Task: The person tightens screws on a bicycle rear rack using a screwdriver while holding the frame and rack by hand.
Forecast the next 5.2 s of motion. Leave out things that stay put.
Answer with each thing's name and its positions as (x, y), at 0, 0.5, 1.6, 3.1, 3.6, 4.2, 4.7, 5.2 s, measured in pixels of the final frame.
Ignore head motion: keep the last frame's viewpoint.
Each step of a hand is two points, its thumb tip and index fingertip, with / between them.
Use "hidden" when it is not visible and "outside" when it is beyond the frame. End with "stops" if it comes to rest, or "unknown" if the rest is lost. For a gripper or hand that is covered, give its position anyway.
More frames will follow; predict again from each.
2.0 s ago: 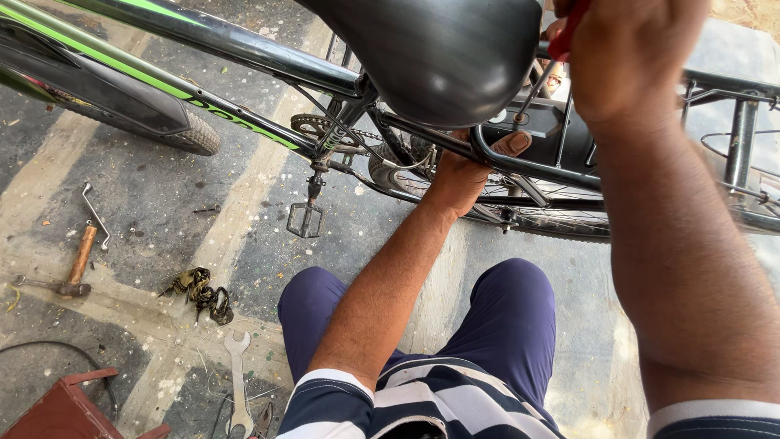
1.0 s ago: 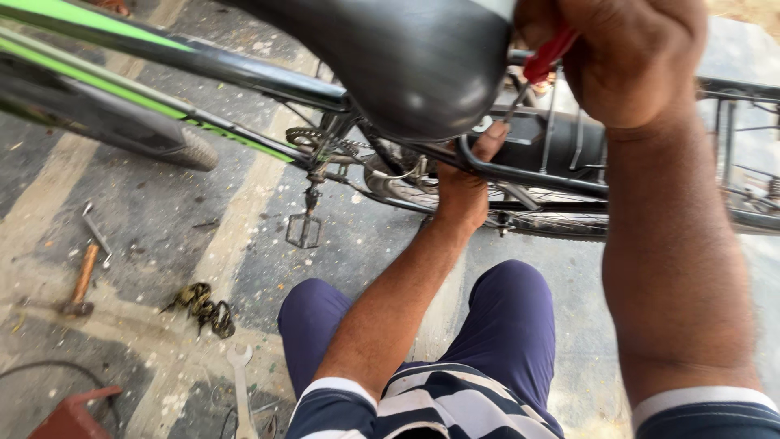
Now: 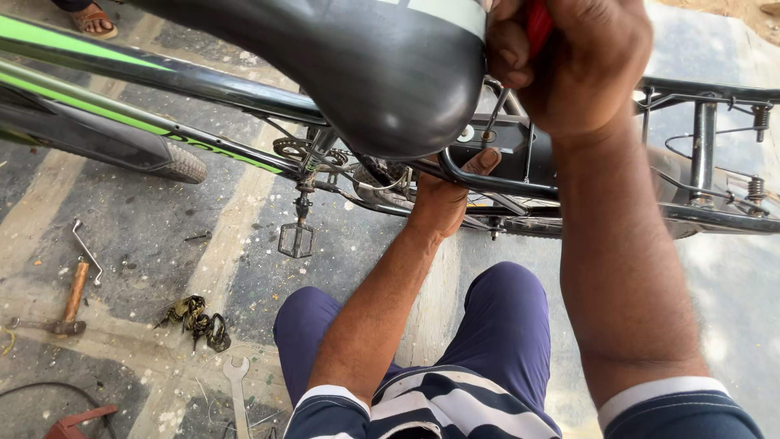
red-handled screwdriver: (535, 30) (501, 82) (533, 65) (526, 70) (519, 55) (534, 69) (495, 117) (554, 81)
left hand: (491, 164)/(465, 119) (486, 166)/(464, 123) (495, 168)/(476, 129) (490, 162)/(471, 135) (502, 171)/(490, 167) (503, 164)/(471, 125) (502, 168)/(485, 142) (509, 164)/(496, 162)
right hand: outside/(521, 29) outside/(508, 36) (572, 14)/(522, 51) (560, 17)/(511, 76) (554, 17)/(517, 44) (567, 3)/(541, 49) outside/(522, 35) (620, 13)/(574, 60)

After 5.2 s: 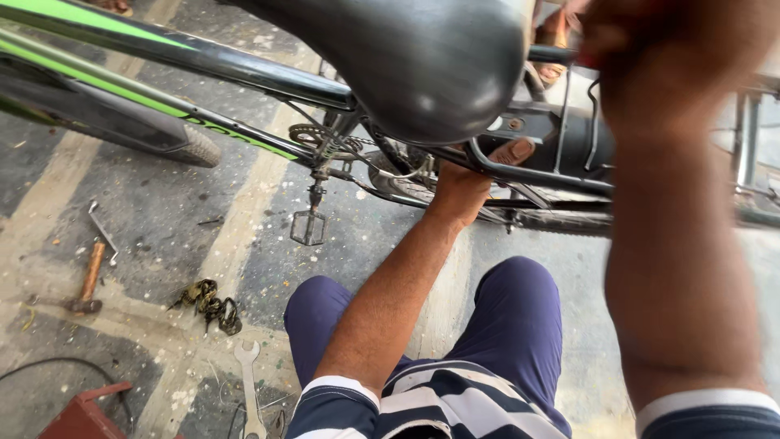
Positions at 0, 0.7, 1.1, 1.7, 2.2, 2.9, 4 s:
red-handled screwdriver: (585, 59) (583, 195) (582, 268) (652, 245) (642, 146) (654, 102) (686, 75)
left hand: (531, 148)/(516, 147) (510, 216)/(513, 206) (505, 306)/(507, 269) (510, 275)/(504, 261) (514, 236)/(531, 206) (524, 200)/(520, 206) (475, 142)/(478, 127)
right hand: outside/(608, 35) (647, 212)/(600, 228) (710, 241)/(656, 249) (643, 261)/(746, 174) (629, 142)/(727, 66) (660, 86)/outside (706, 81)/outside

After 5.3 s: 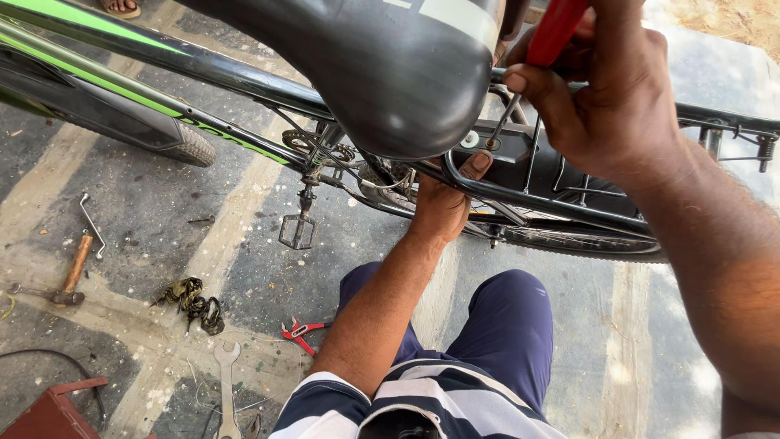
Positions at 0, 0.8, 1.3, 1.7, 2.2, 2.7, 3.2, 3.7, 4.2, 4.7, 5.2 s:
red-handled screwdriver: (542, 51) (500, 89) (499, 92) (503, 90) (549, 57) (536, 81) (526, 100) (529, 92) (540, 58) (544, 56) (548, 55)
left hand: (482, 163)/(462, 133) (479, 149)/(469, 133) (483, 152)/(471, 134) (486, 154)/(475, 145) (484, 155)/(469, 135) (483, 156)/(475, 150) (481, 156)/(475, 137) (481, 160)/(474, 142) (480, 173)/(476, 163) (479, 167)/(477, 156) (481, 159)/(474, 137)
right hand: (516, 62)/outside (518, 64)/(501, 36) (507, 36)/(497, 13) (485, 29)/(487, 22) (532, 69)/(510, 32) (531, 44)/(506, 46) (575, 17)/(548, 40) (582, 14)/(538, 59) outside/(522, 47) (541, 6)/(520, 20) outside/(537, 55)

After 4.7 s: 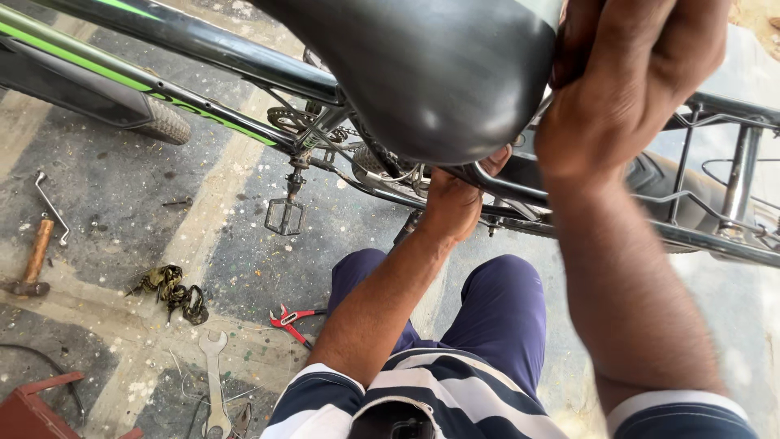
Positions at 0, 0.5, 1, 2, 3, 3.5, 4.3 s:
red-handled screwdriver: (637, 49) (640, 47) (621, 55) (593, 65) (593, 80) (578, 104) (729, 57)
left hand: (497, 159)/(495, 147) (503, 152)/(496, 127) (506, 159)/(497, 140) (517, 155)/(512, 159) (516, 160)/(513, 149) (521, 160)/(523, 161) (472, 155)/(484, 141)
right hand: outside outside/(619, 45) (668, 37)/(611, 11) (691, 0)/(658, 0) (659, 9)/(634, 45) outside/(647, 25) outside

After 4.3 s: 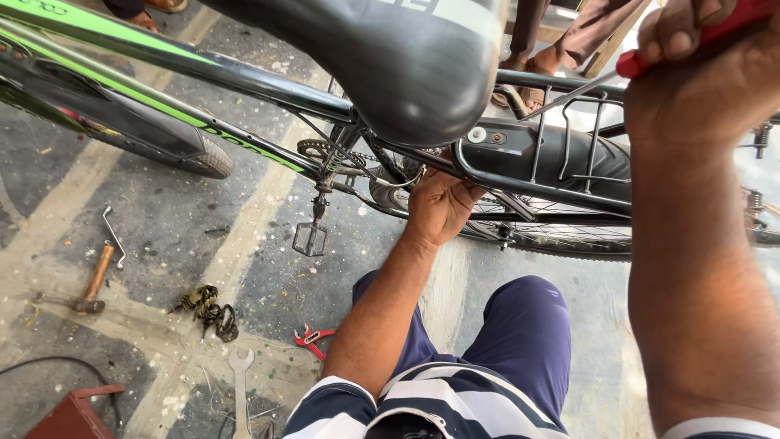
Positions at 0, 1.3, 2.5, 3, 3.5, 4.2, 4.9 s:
red-handled screwdriver: (637, 62) (646, 84) (661, 85) (659, 87) (663, 90) (573, 73) (536, 80)
left hand: (457, 170)/(465, 157) (493, 184)/(496, 170) (480, 161)/(483, 157) (489, 178)/(485, 168) (488, 179)/(483, 166) (496, 169)/(488, 166) (504, 173)/(498, 183)
right hand: outside/(713, 33) outside/(729, 80) outside/(747, 58) outside/(752, 16) outside/(761, 9) outside (589, 1)/(566, 3)

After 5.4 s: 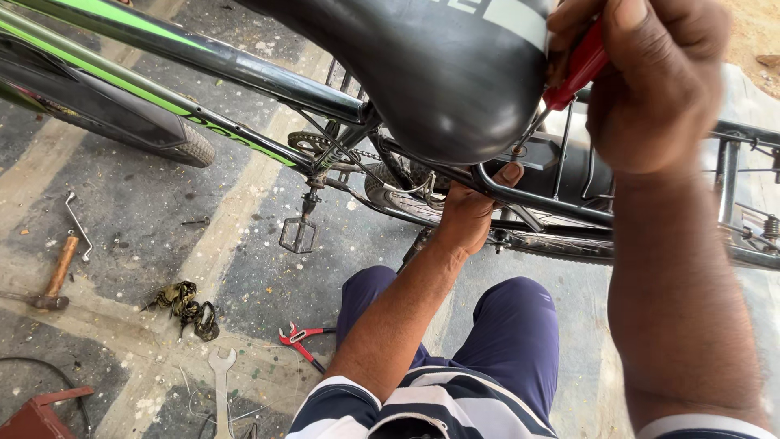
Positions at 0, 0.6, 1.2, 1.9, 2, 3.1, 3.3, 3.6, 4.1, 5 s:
red-handled screwdriver: (569, 83) (553, 95) (567, 102) (552, 94) (555, 91) (579, 73) (581, 73) (596, 66) (604, 54) (712, 187)
left hand: (517, 174)/(507, 179) (493, 148)/(508, 149) (507, 151)/(508, 142) (518, 177)/(510, 166) (514, 181)/(513, 159) (514, 180)/(506, 158) (512, 180)/(506, 161) (514, 179)/(509, 157) (499, 198)/(498, 186) (520, 271)/(515, 264)
right hand: (639, 7)/(576, 44) (582, 62)/(562, 62) (600, 47)/(574, 68) (621, 34)/(591, 20) (611, 35)/(598, 15) (628, 31)/(606, 32) (635, 13)/(595, 46) (643, 16)/(601, 42) outside/(616, 55) outside/(712, 191)

